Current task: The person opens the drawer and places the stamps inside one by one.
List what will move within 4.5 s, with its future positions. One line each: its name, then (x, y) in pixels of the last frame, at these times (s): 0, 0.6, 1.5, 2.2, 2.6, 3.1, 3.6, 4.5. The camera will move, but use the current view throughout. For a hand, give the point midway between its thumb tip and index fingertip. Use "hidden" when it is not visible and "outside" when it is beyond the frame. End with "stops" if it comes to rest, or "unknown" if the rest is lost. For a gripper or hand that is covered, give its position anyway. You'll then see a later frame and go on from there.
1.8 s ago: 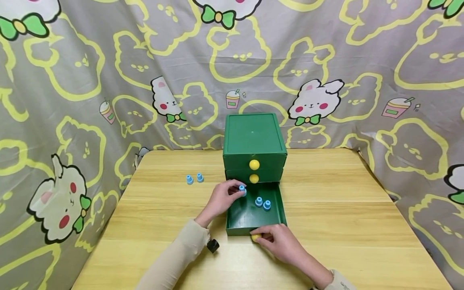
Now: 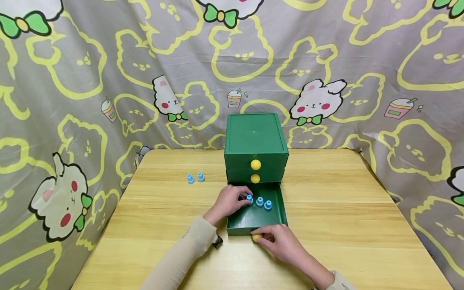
left hand: (252, 200) (253, 201) (231, 177) (186, 164) (186, 174) (191, 179) stops

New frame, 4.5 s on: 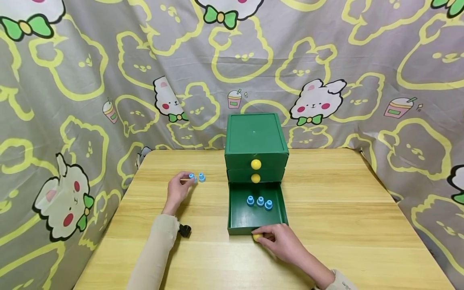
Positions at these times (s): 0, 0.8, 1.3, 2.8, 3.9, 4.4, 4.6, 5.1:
small blue stamp: (192, 177) (202, 178) (211, 181) (229, 190) (239, 201) (241, 204) stops
left hand: (193, 177) (203, 178) (212, 181) (231, 191) (241, 203) (243, 204) stops

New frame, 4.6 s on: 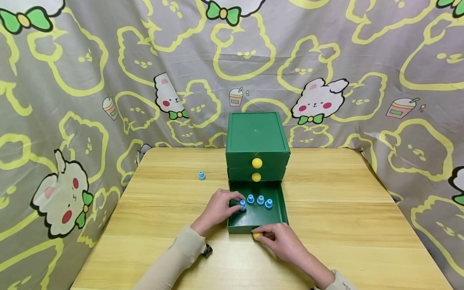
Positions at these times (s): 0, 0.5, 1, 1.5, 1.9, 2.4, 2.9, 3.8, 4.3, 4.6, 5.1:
left hand: (245, 205) (245, 206) (244, 207) (244, 208) (244, 208) (244, 202) (206, 167) (202, 174) (204, 175) stops

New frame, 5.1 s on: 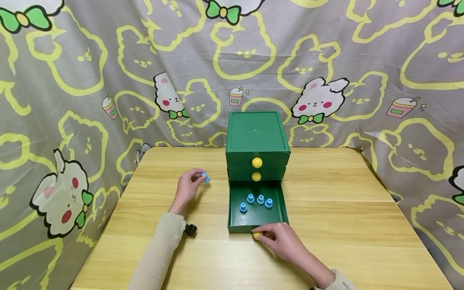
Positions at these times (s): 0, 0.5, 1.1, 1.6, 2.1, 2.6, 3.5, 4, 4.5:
small blue stamp: (205, 176) (210, 177) (229, 187) (251, 199) (260, 207) (264, 213) (263, 216) stops
left hand: (205, 175) (211, 176) (231, 186) (254, 199) (263, 208) (266, 215) stops

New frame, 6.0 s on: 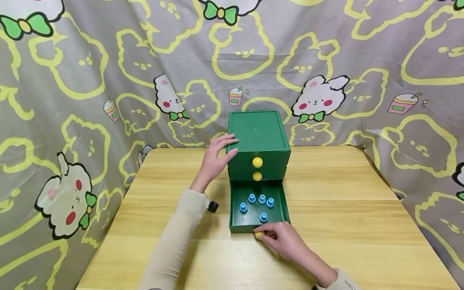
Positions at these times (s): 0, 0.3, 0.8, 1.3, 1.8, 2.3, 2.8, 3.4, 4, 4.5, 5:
small blue stamp: (252, 198) (252, 198) (253, 198) (252, 195) (252, 189) (252, 183) hidden hidden hidden hidden hidden
small blue stamp: (244, 208) (244, 208) (244, 208) (244, 203) (244, 198) (244, 189) (243, 183) hidden hidden hidden hidden
small blue stamp: (264, 217) (264, 217) (265, 216) (265, 212) (264, 206) (263, 196) (261, 190) (261, 184) hidden hidden hidden
green drawer with yellow knob: (259, 208) (259, 208) (260, 208) (260, 205) (259, 200) (258, 194) (257, 191) (256, 188) (256, 187) stops
right hand: (256, 237) (256, 237) (258, 236) (258, 231) (258, 223) (257, 212) (255, 204) (253, 197) (254, 193) (253, 190) (253, 189)

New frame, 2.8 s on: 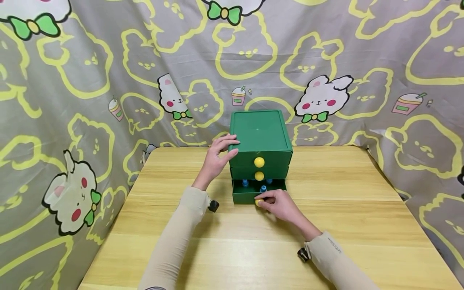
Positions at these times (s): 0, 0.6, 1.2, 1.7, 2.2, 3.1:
right hand: (257, 203) (256, 197) (256, 192) (256, 190) (255, 188) (257, 192)

